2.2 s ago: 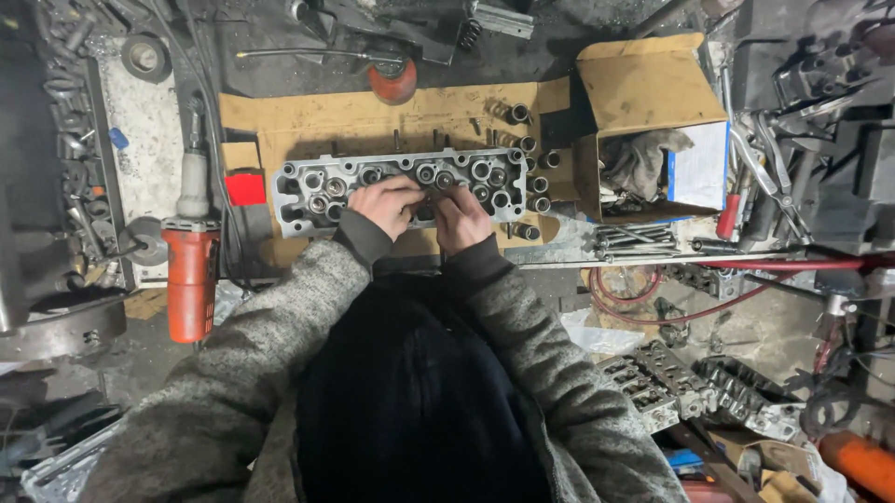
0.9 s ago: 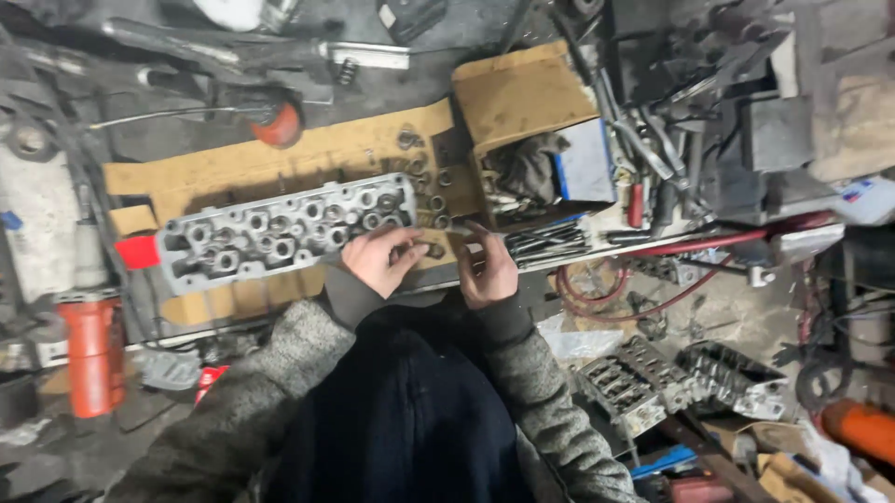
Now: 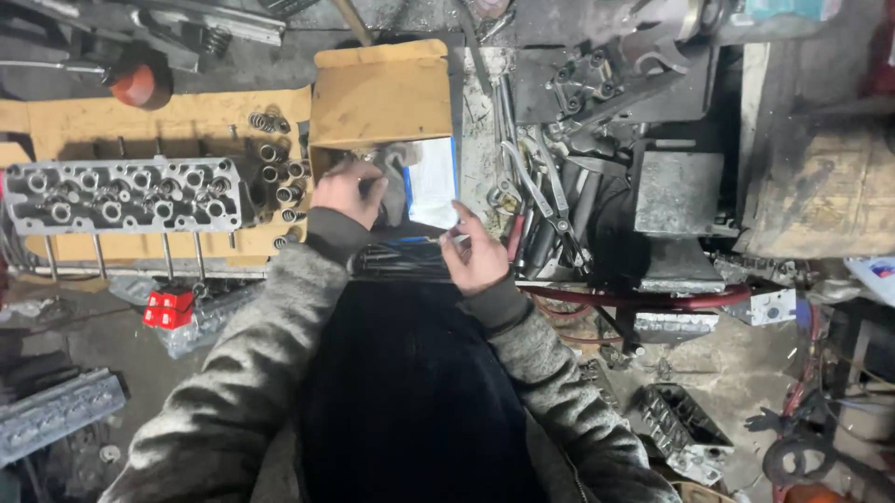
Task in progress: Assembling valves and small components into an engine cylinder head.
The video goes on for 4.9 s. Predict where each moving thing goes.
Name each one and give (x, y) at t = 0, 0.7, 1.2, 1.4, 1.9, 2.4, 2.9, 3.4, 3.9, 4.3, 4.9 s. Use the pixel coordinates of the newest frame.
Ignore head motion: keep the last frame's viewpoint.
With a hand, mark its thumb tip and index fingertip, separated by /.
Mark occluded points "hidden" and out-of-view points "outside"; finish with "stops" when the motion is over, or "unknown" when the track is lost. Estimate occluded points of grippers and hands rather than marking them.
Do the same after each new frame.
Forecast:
grey cloth rag: (392, 179) (310, 175) (351, 241) (306, 230) (266, 283) (316, 289) (340, 300) (297, 316) (254, 296) (240, 288) (262, 297)
slim metal socket tool: (454, 235) (461, 153) hidden hidden hidden hidden hidden hidden hidden hidden hidden
left hand: (383, 179)/(375, 174) (284, 209)/(275, 164) (300, 251)/(277, 245) (257, 243)/(231, 242) (206, 292)/(209, 267) (235, 275)/(246, 275) (269, 305)/(292, 316) (263, 332)/(218, 298) (178, 310)/(184, 301) (143, 315)/(145, 299) (163, 308)/(151, 293)
right hand: (442, 243)/(451, 209) (447, 204)/(452, 129) (348, 262)/(355, 251) (310, 268)/(315, 262) (237, 298)/(235, 289) (270, 312)/(274, 305) (299, 338)/(306, 322) (266, 307)/(226, 308) (203, 285)/(193, 277) (202, 289)/(222, 284) (265, 313)/(261, 296)

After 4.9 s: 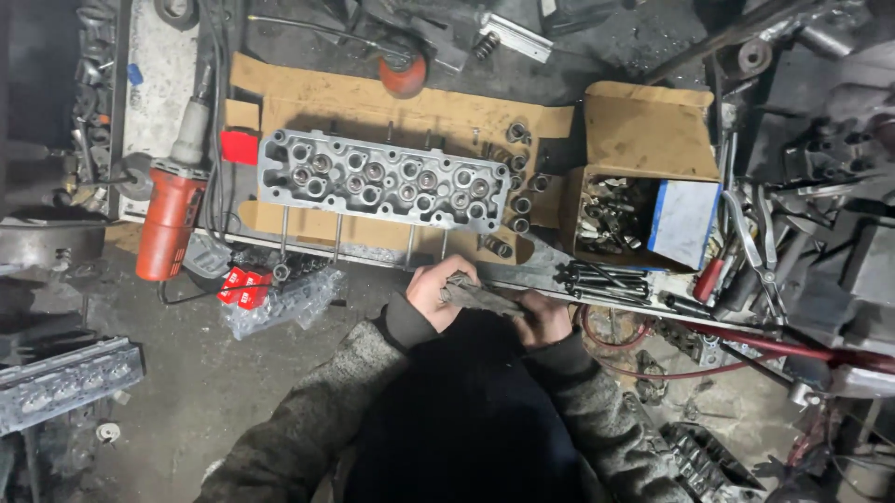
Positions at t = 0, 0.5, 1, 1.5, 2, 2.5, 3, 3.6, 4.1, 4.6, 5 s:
grey cloth rag: (478, 296) (496, 284) hidden hidden hidden hidden (441, 291) (368, 243) (444, 257) stops
open cardboard box of engine parts: (646, 189) (646, 189) (654, 180) (660, 218) (622, 238) (677, 178) (679, 162) stops
slim metal socket tool: hidden (701, 281) hidden hidden hidden (810, 216) (559, 223) (468, 194) (459, 190) stops
left hand: (470, 297)/(473, 282) (596, 241)/(572, 245) (572, 250)/(558, 243) (559, 327)/(557, 314) (574, 310)/(560, 309) (612, 226)/(597, 228) (489, 247)/(480, 262) (327, 224)/(319, 226) (429, 193)/(442, 182) (435, 183)/(438, 185) (431, 185)/(443, 184)
right hand: (515, 314)/(514, 297) (691, 269)/(692, 267) (730, 243)/(723, 249) (741, 261)/(740, 262) (664, 178)/(673, 161) (796, 210)/(811, 199) (545, 219)/(548, 203) (457, 195)/(467, 188) (456, 194)/(464, 186) (458, 191)/(462, 180) (465, 191)/(468, 185)

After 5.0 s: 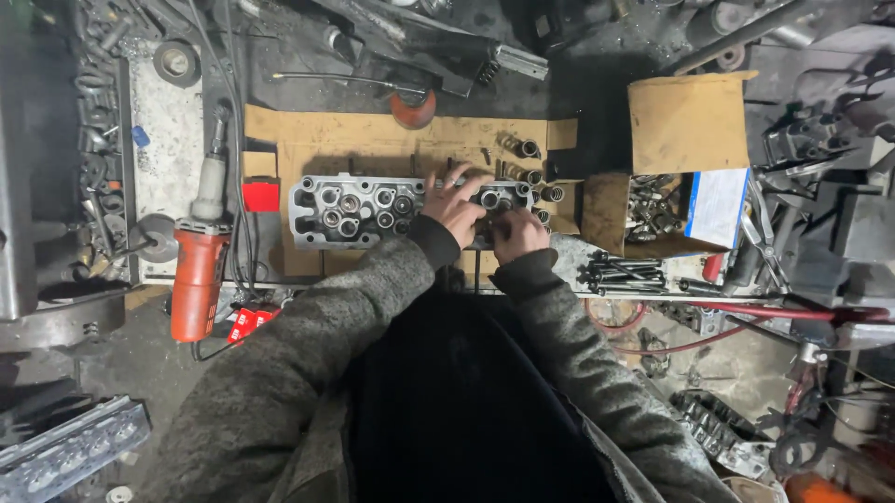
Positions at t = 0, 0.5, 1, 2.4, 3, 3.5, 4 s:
slim metal socket tool: (492, 226) (491, 224) (492, 227) outside hidden hidden hidden
dark deep socket: hidden hidden hidden hidden outside (534, 216) (512, 216)
left hand: (466, 227)/(477, 225) (466, 228)/(471, 224) (473, 228)/(474, 226) (554, 238)/(551, 221) (466, 278)/(457, 280) (459, 311)/(446, 295) (508, 233)/(509, 209)
right hand: (497, 227)/(499, 222) (497, 226)/(498, 217) (499, 228)/(498, 221) outside outside (529, 230)/(534, 209) (510, 223)/(517, 205)

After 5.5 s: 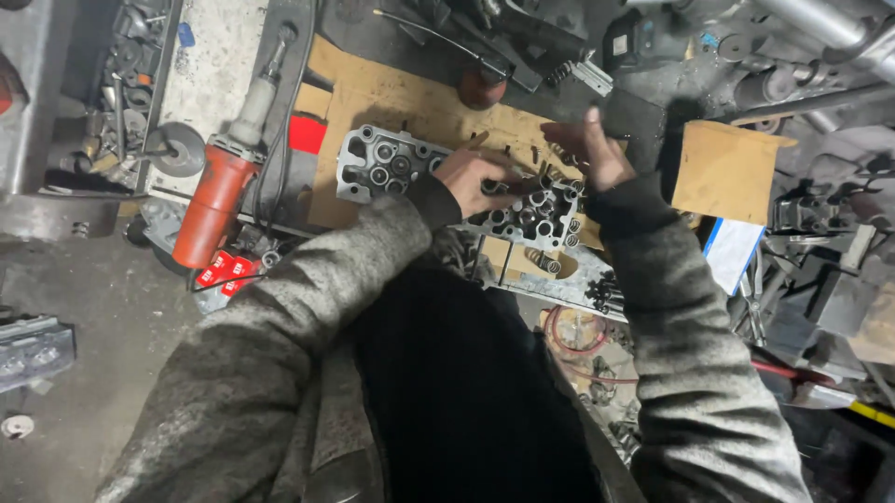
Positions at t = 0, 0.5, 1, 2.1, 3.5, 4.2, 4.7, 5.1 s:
dark deep socket: (515, 186) (475, 201) (465, 176) (477, 171) (460, 187) (428, 175) (427, 189) (432, 187)
left hand: (513, 204)/(521, 180) (492, 218)/(486, 191) (483, 217)/(486, 179) (482, 222)/(490, 207) (474, 199)/(473, 170) (438, 191)/(441, 171) (430, 203)/(440, 179) (437, 203)/(445, 181)
right hand: (601, 109)/(548, 131) (475, 166)/(462, 162) (470, 181)/(472, 160) (493, 177)/(493, 158) (478, 113)/(466, 103) (436, 98)/(433, 121) (507, 79)/(476, 109) (456, 130)/(457, 123)

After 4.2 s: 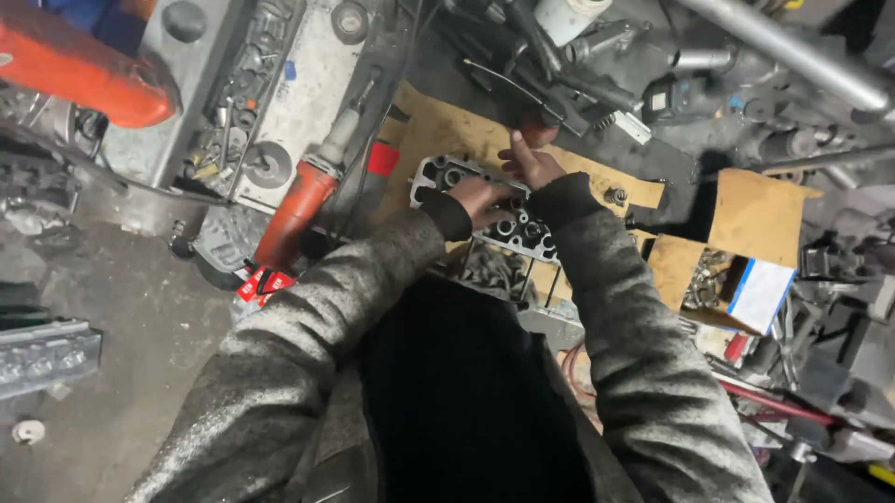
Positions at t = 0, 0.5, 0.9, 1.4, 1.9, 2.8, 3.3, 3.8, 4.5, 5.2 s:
dark deep socket: (503, 204) (500, 217) (505, 216) (488, 204) (486, 200) (493, 198) (500, 210) (495, 196) (505, 193) (477, 181)
left hand: (512, 219)/(516, 202) (502, 230)/(513, 209) (509, 230)/(517, 211) (497, 213)/(499, 193) (482, 220)/(493, 192) (484, 220)/(494, 193) (497, 225)/(510, 204) (498, 226)/(504, 213) (498, 239)/(508, 224) (487, 217)/(486, 201)
right hand: (522, 136)/(505, 157) (592, 126)/(550, 150) (541, 165)/(537, 160) (533, 232)/(543, 220) (528, 233)/(535, 225) (530, 228)/(536, 219) (537, 171)/(533, 155) (504, 186)/(499, 171) (513, 182)/(514, 175) (483, 164)/(477, 152)

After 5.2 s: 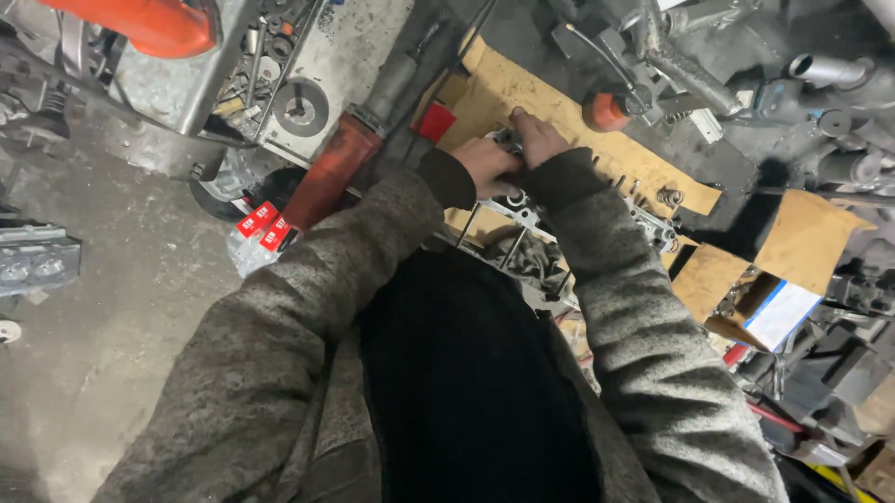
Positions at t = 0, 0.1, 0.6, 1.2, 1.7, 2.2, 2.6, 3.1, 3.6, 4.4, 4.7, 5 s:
dark deep socket: (509, 151) (505, 147) (492, 143) (491, 145) (492, 143) (535, 157) (516, 132) (497, 146) (501, 149) (509, 143) (545, 153) (526, 158)
left hand: (513, 197)/(516, 178) (505, 193)/(513, 169) (505, 188)/(506, 164) (490, 187)/(497, 176) (486, 187)/(493, 177) (529, 177)/(544, 152) (510, 177)/(524, 159) (495, 189)/(509, 171) (496, 194)/(506, 178) (506, 190)/(520, 167) (535, 206)/(542, 184) (514, 204)/(536, 186)
right hand: (520, 131)/(514, 115) (503, 140)/(502, 120) (500, 165)/(502, 129) (507, 144)/(508, 136) (510, 133)/(511, 127) (606, 70)/(562, 95) (520, 124)/(512, 111) (502, 164)/(511, 137) (512, 150)/(514, 135) (516, 137)/(520, 137) (549, 145)/(544, 130) (522, 178)/(542, 133)

